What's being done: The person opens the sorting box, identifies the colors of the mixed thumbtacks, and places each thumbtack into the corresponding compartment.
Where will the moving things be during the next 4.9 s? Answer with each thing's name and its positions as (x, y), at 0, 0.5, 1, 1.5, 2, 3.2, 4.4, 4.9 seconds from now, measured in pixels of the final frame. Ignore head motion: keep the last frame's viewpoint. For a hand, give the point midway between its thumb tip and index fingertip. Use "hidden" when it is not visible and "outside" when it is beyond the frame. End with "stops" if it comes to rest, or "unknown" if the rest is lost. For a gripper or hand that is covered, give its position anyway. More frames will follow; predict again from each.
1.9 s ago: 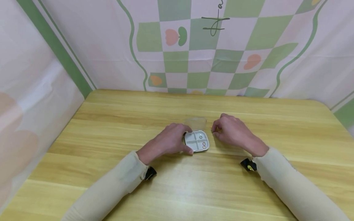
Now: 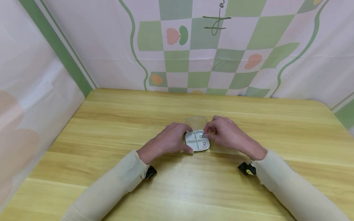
yellow-green thumbtack: hidden hidden hidden hidden (219, 131) (218, 132) (213, 132) (204, 138)
right hand: (212, 136) (213, 136) (216, 133) (223, 132) (228, 132) (228, 135) (223, 133) (213, 137)

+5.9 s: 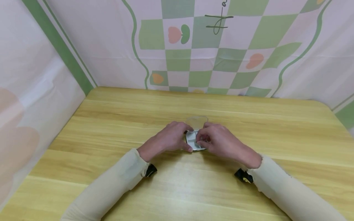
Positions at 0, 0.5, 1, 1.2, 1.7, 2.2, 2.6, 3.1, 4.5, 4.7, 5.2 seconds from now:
right hand: (205, 143) (205, 144) (206, 142) (207, 141) (214, 132) (221, 128) stops

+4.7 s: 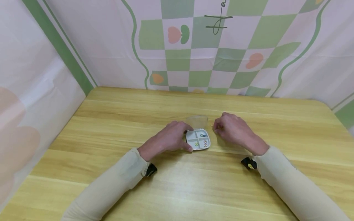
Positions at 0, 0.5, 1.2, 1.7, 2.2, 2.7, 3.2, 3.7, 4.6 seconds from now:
yellow-green thumbtack: (214, 130) (214, 129) (207, 133) (201, 139) (198, 143) stops
right hand: (223, 131) (222, 130) (215, 134) (209, 139) (206, 144) (205, 146) (205, 145) (208, 144) (217, 133)

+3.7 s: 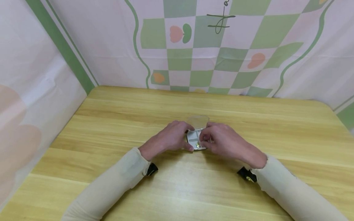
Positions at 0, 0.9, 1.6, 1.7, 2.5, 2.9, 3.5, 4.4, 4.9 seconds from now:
right hand: (209, 144) (219, 132) (224, 128) (225, 128) stops

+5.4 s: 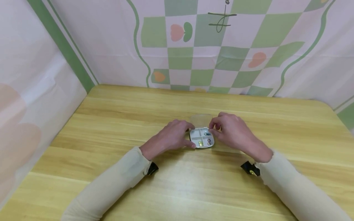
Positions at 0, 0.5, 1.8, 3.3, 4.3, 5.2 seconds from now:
pale pink thumbtack: (210, 131) (203, 132) (199, 134) (194, 137) stops
right hand: (217, 131) (211, 133) (208, 135) (215, 133) (224, 129) (221, 127)

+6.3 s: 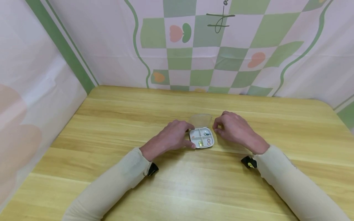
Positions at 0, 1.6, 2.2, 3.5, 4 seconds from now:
pale pink thumbtack: (214, 129) hidden (201, 132) (198, 134) (197, 134)

